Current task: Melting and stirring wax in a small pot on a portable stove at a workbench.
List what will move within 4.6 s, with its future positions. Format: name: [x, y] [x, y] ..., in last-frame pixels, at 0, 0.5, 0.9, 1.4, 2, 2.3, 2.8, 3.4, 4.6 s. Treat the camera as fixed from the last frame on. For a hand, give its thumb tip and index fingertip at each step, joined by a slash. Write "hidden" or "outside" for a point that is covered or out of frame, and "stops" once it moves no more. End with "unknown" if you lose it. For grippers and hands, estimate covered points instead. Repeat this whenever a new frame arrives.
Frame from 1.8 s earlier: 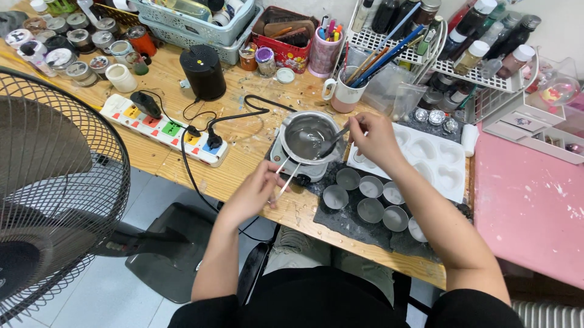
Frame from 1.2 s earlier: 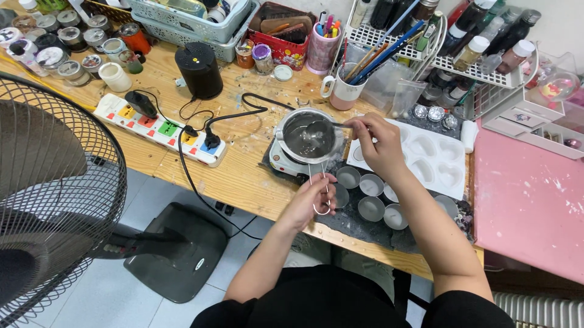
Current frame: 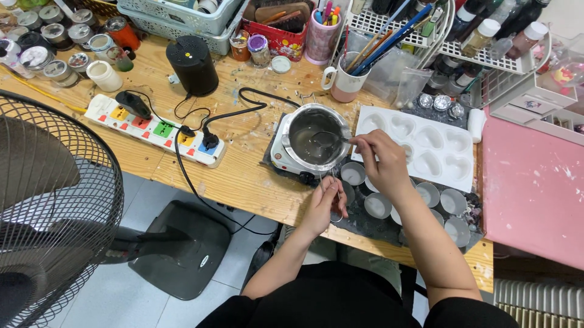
right hand: [358, 141]/[354, 142] [359, 140]/[356, 141] [347, 145]/[348, 142] [347, 144]/[345, 144] [374, 132]/[361, 138] [362, 139]/[357, 139] [363, 147]/[358, 148] [366, 142]/[356, 148] [363, 133]/[352, 141]

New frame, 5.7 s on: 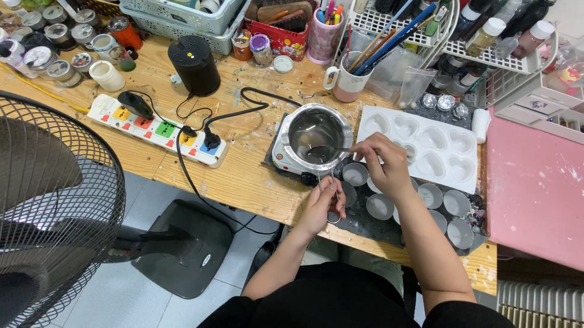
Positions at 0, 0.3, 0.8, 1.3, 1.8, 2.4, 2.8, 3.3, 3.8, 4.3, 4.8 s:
metal spoon: [343, 150] [337, 149] [345, 150] [340, 160] [350, 153] [348, 139] [348, 147] [352, 142] [340, 146] [351, 135] [346, 146]
right hand: [362, 147]/[355, 149] [346, 152]/[342, 149] [357, 146]/[352, 149] [347, 160]/[345, 155] [365, 144]/[357, 150] [364, 140]/[356, 139] [359, 148]/[355, 148] [366, 136]/[361, 139] [365, 134]/[352, 142] [365, 136]/[359, 135] [353, 151]/[351, 147]

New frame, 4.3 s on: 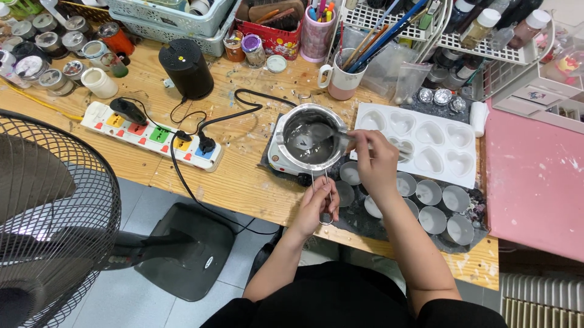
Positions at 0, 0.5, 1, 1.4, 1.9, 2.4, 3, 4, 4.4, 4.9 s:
metal spoon: [343, 135] [338, 146] [344, 145] [331, 145] [338, 145] [336, 149] [342, 139] [336, 141] [343, 150] [336, 146]
right hand: [357, 135]/[351, 134] [345, 150]/[343, 147] [361, 139]/[354, 144] [367, 131]/[352, 139] [352, 153]/[348, 150] [345, 152]/[343, 150] [356, 135]/[350, 139] [374, 128]/[359, 136] [356, 145]/[350, 145] [345, 147]/[341, 145]

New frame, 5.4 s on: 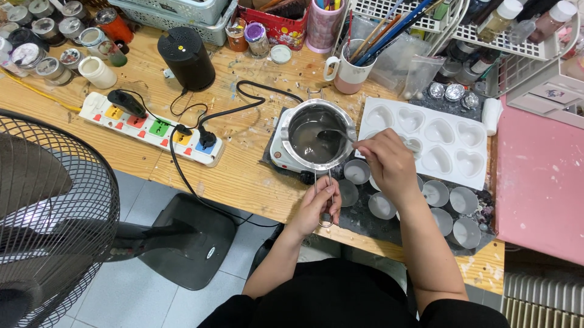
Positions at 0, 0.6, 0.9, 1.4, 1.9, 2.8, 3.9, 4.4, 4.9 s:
metal spoon: [349, 140] [348, 145] [348, 145] [337, 138] [347, 137] [347, 141] [346, 133] [334, 142] [349, 128]
right hand: [358, 147]/[358, 145] [354, 148]/[354, 146] [365, 132]/[357, 142] [379, 125]/[363, 132] [379, 128]/[366, 134] [365, 132]/[354, 138] [386, 127]/[373, 132] [366, 130]/[353, 136] [378, 131]/[367, 132]

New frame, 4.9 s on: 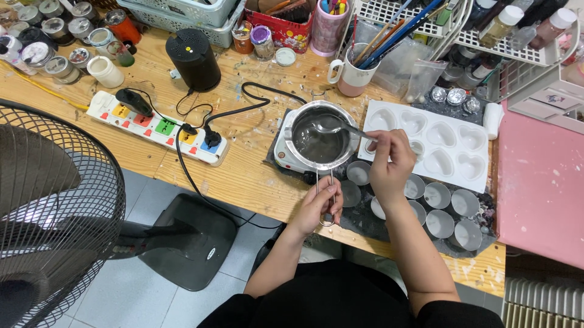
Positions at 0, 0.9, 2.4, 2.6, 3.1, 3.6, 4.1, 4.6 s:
metal spoon: [352, 130] [339, 154] [347, 144] [356, 145] [351, 156] [343, 153] [341, 162] [336, 172]
left hand: [333, 185]/[338, 193] [333, 186]/[338, 194] [326, 194]/[327, 199] [323, 196]/[324, 201] stops
right hand: [381, 133]/[370, 134] [367, 143]/[355, 150] [363, 153]/[360, 150] [369, 154]/[366, 152] [374, 151]/[359, 155] [386, 149]/[370, 153] [379, 165]/[363, 167] [362, 190]/[355, 188]

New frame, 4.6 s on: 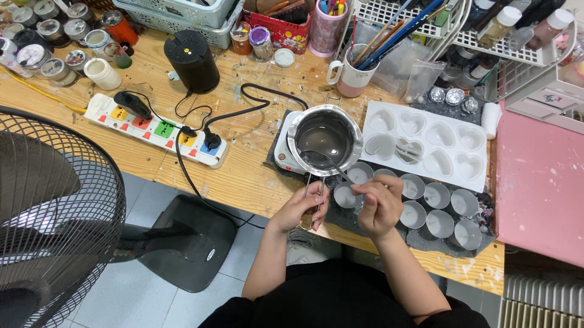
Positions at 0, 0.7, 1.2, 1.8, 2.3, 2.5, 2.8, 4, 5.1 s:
metal spoon: [339, 172] [337, 175] [343, 171] [369, 163] [527, 221] [529, 223] [489, 188] [348, 140] [338, 143]
grey heart-shaped wax piece: [408, 150] [408, 150] [408, 150] [408, 150] [408, 150] [408, 150] [408, 150] [422, 143] [305, 144]
left hand: [322, 197]/[321, 202] [322, 194]/[323, 200] [322, 193]/[324, 199] [324, 187]/[329, 193] [323, 184]/[330, 189] [325, 185]/[332, 190] [324, 185]/[333, 188] [329, 192]/[340, 190] [324, 190]/[337, 191]
right hand: [366, 190]/[358, 188] [359, 200]/[355, 194] [377, 186]/[364, 182] [419, 172]/[402, 171] [552, 256]/[539, 246] [548, 252]/[540, 240] [539, 230]/[516, 214] [421, 151]/[426, 147] [359, 135]/[376, 121]

